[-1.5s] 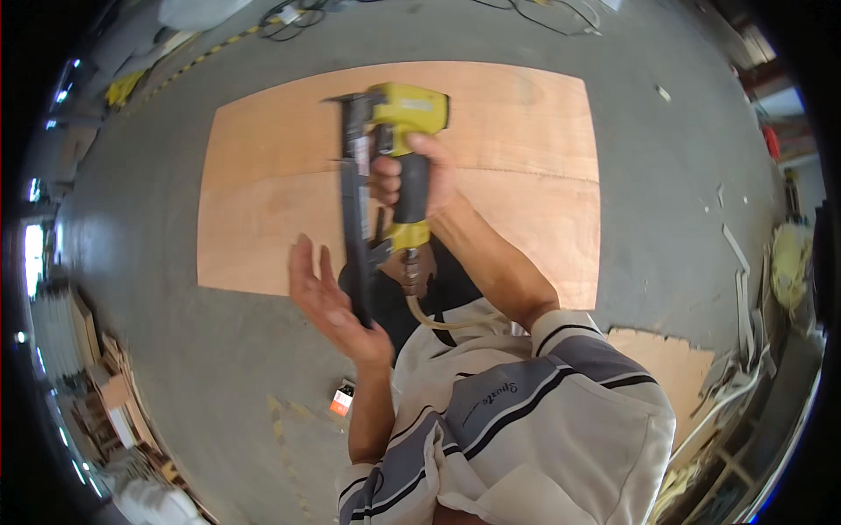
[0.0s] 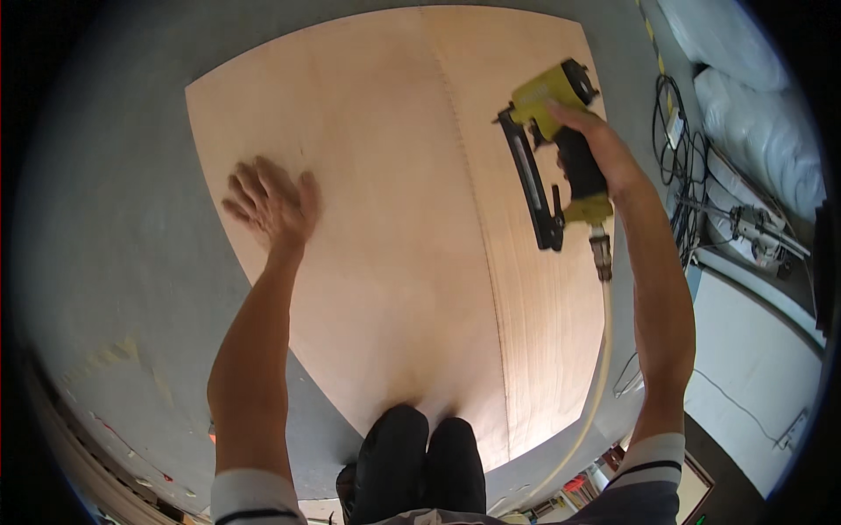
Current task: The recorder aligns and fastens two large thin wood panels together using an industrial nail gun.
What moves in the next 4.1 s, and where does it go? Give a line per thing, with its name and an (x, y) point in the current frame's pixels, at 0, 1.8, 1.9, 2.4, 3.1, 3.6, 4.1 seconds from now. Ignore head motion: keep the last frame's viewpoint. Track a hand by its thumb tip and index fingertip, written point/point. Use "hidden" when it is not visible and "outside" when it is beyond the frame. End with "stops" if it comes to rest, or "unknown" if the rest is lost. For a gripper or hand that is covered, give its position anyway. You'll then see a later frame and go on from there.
yellow and black pneumatic nail gun: (559, 151) (496, 48) (492, 45) (487, 38) (482, 23) (496, 49) (577, 441)
left hand: (308, 178)/(256, 159) (321, 194)/(261, 171) (322, 196)/(262, 174) unknown
right hand: (550, 98)/(549, 125) (454, 9)/(472, 29) (451, 6)/(472, 27) (450, 2)/(470, 21) outside/(464, 4) (474, 14)/(483, 31) (576, 436)/(576, 422)

